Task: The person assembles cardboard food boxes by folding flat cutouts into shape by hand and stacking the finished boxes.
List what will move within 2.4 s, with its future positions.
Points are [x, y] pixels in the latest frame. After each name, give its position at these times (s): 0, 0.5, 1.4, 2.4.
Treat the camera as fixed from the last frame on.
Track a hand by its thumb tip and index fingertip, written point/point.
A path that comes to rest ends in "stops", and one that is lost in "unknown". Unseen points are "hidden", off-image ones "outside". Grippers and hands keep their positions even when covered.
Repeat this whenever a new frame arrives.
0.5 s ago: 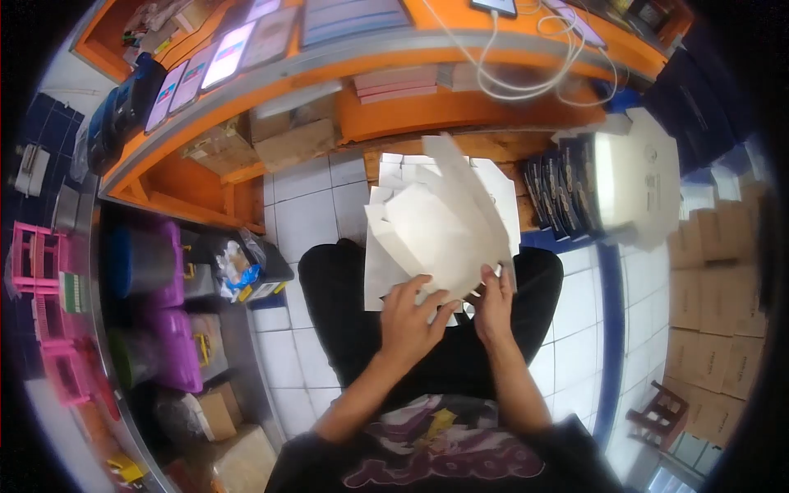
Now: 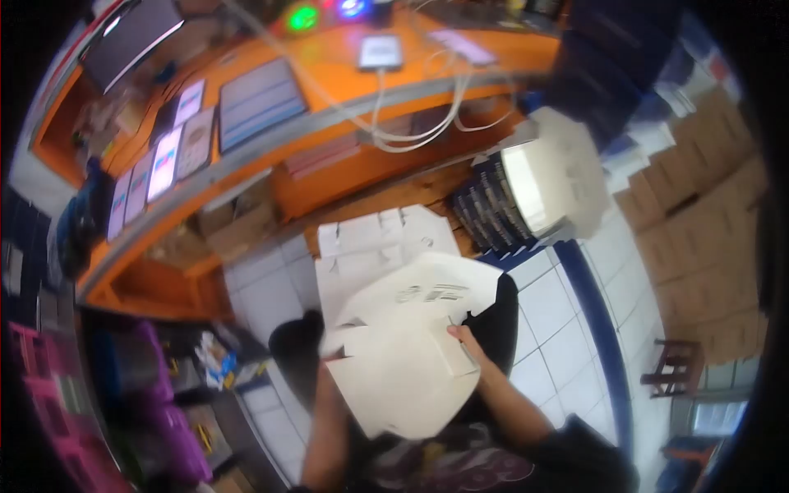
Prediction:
blue and orange cardboard food box with white inside: [407, 351] [403, 349] [415, 324] [427, 340]
left hand: [335, 358]/[354, 330] [371, 354]/[366, 341] [379, 358]/[370, 334] [393, 364]/[377, 350]
right hand: [445, 330]/[426, 327] [403, 358]/[410, 347] [402, 331]/[386, 339] [380, 385]/[376, 364]

